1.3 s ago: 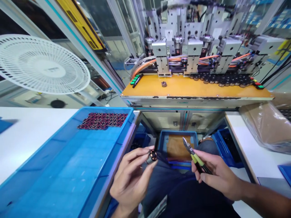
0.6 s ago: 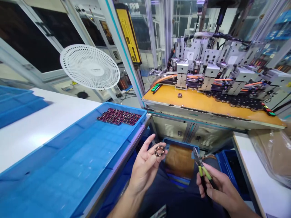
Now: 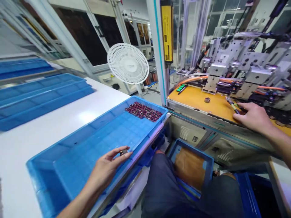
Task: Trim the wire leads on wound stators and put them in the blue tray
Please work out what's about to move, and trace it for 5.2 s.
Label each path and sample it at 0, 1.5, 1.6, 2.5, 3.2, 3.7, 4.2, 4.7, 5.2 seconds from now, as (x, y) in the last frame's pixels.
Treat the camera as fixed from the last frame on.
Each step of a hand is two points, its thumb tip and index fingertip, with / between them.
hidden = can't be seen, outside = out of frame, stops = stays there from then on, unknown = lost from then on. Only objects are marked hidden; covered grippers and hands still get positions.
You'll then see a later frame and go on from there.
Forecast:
green-and-black cutting pliers: (235, 107) (227, 106) (226, 106) (228, 108) (230, 110) stops
copper-wound stator: (207, 100) (207, 100) (207, 100) (188, 153) (196, 170) (208, 184) (216, 192) (218, 195) (219, 201)
right hand: (237, 113)/(239, 104) (226, 109)/(229, 108) (226, 109)/(230, 108) (232, 108)/(232, 105) (224, 214)/outside (217, 193)/(218, 192) (234, 202)/(228, 200) (231, 209)/(232, 206) (237, 213)/(234, 207)

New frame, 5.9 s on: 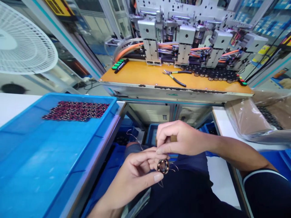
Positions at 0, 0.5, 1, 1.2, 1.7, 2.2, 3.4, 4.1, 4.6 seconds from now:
copper-wound stator: (163, 166) (163, 160) (160, 160) (160, 160) (156, 162) (154, 165) (162, 160) (156, 163) (144, 158)
left hand: (162, 176)/(166, 159) (163, 166)/(163, 156) (162, 171)/(161, 153) (163, 172)/(161, 152) (159, 177)/(160, 159) (151, 181)/(160, 158) (143, 169)/(152, 152) (135, 172)/(153, 155) (126, 176)/(135, 159)
right hand: (155, 156)/(162, 155) (165, 157)/(170, 155) (168, 157)/(167, 163) (167, 155)/(167, 160) (173, 165)/(173, 160) (162, 168)/(164, 163) (169, 160)/(167, 161) (166, 161)/(163, 164) (158, 154)/(156, 158)

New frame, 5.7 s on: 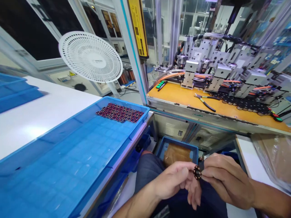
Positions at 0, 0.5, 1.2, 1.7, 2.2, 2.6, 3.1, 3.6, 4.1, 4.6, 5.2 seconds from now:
green-and-black cutting pliers: (205, 101) (205, 101) (205, 101) (205, 101) (205, 101) (205, 101) (205, 101) (205, 101) (204, 100) (217, 136) (204, 183)
copper-wound stator: (197, 173) (196, 159) (191, 161) (197, 168) (200, 159) (201, 160) (198, 160) (196, 166) (181, 153) (181, 152) (186, 156)
left hand: (185, 169)/(202, 180) (194, 174)/(189, 160) (191, 170)/(190, 162) (191, 169)/(191, 159) (197, 169)/(199, 155) (194, 169)/(202, 159) (194, 167)/(200, 163) (195, 172)/(202, 171) (178, 161)/(185, 158) (178, 159)/(182, 155) (183, 164)/(190, 160)
right hand: (208, 174)/(203, 175) (207, 160)/(207, 165) (211, 158)/(201, 160) (202, 183)/(194, 167) (206, 166)/(205, 160) (211, 171)/(209, 167) (225, 166)/(224, 163) (204, 168)/(208, 180) (198, 104)/(203, 100) (218, 143)/(212, 127) (208, 207)/(197, 168)

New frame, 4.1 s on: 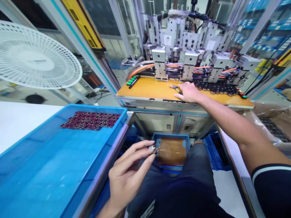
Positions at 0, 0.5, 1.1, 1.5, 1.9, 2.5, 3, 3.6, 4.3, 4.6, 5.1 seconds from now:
green-and-black cutting pliers: (179, 90) (193, 123) (180, 169) (178, 168) (179, 168) (184, 168) (178, 172) (178, 172) (179, 165) (179, 161) (183, 163)
copper-wound stator: (152, 149) (154, 147) (158, 150) (156, 151) (157, 152) (157, 155) (155, 154) (156, 156) (156, 154) (143, 159) (146, 159)
left hand: (151, 157)/(154, 153) (152, 154)/(153, 150) (157, 158)/(160, 153) (155, 158)/(157, 154) (156, 159)/(158, 154) (154, 163)/(137, 156) (152, 164)/(137, 154) (152, 165)/(137, 154) (153, 164)/(141, 151) (140, 166)/(139, 148) (139, 163)/(141, 150)
right hand: (174, 95)/(178, 91) (194, 129)/(187, 116) (186, 189)/(172, 158) (184, 187)/(169, 158) (184, 184)/(168, 164) (193, 190)/(176, 161) (190, 205)/(172, 190) (190, 203)/(174, 191) (183, 188)/(172, 172) (183, 181)/(173, 157) (186, 186)/(176, 165)

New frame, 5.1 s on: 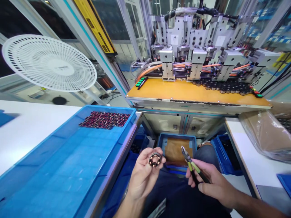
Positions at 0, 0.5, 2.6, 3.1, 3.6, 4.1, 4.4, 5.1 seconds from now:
green-and-black cutting pliers: (192, 167) (184, 161) (192, 91) stops
copper-wound stator: (155, 159) (125, 166) hidden hidden hidden hidden hidden hidden
left hand: (149, 164)/(151, 151) (125, 170)/(126, 160) unknown
right hand: (196, 191)/(184, 167) (195, 177)/(186, 160) outside outside outside outside outside outside

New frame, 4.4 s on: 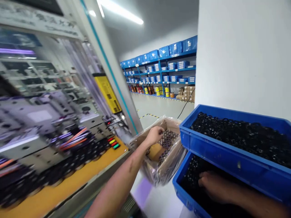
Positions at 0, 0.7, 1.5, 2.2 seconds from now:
bare metal stator core: (161, 131) outside outside outside
left hand: (169, 131)/(167, 129) outside outside outside
right hand: (210, 188)/(204, 194) (199, 185)/(199, 189) outside outside

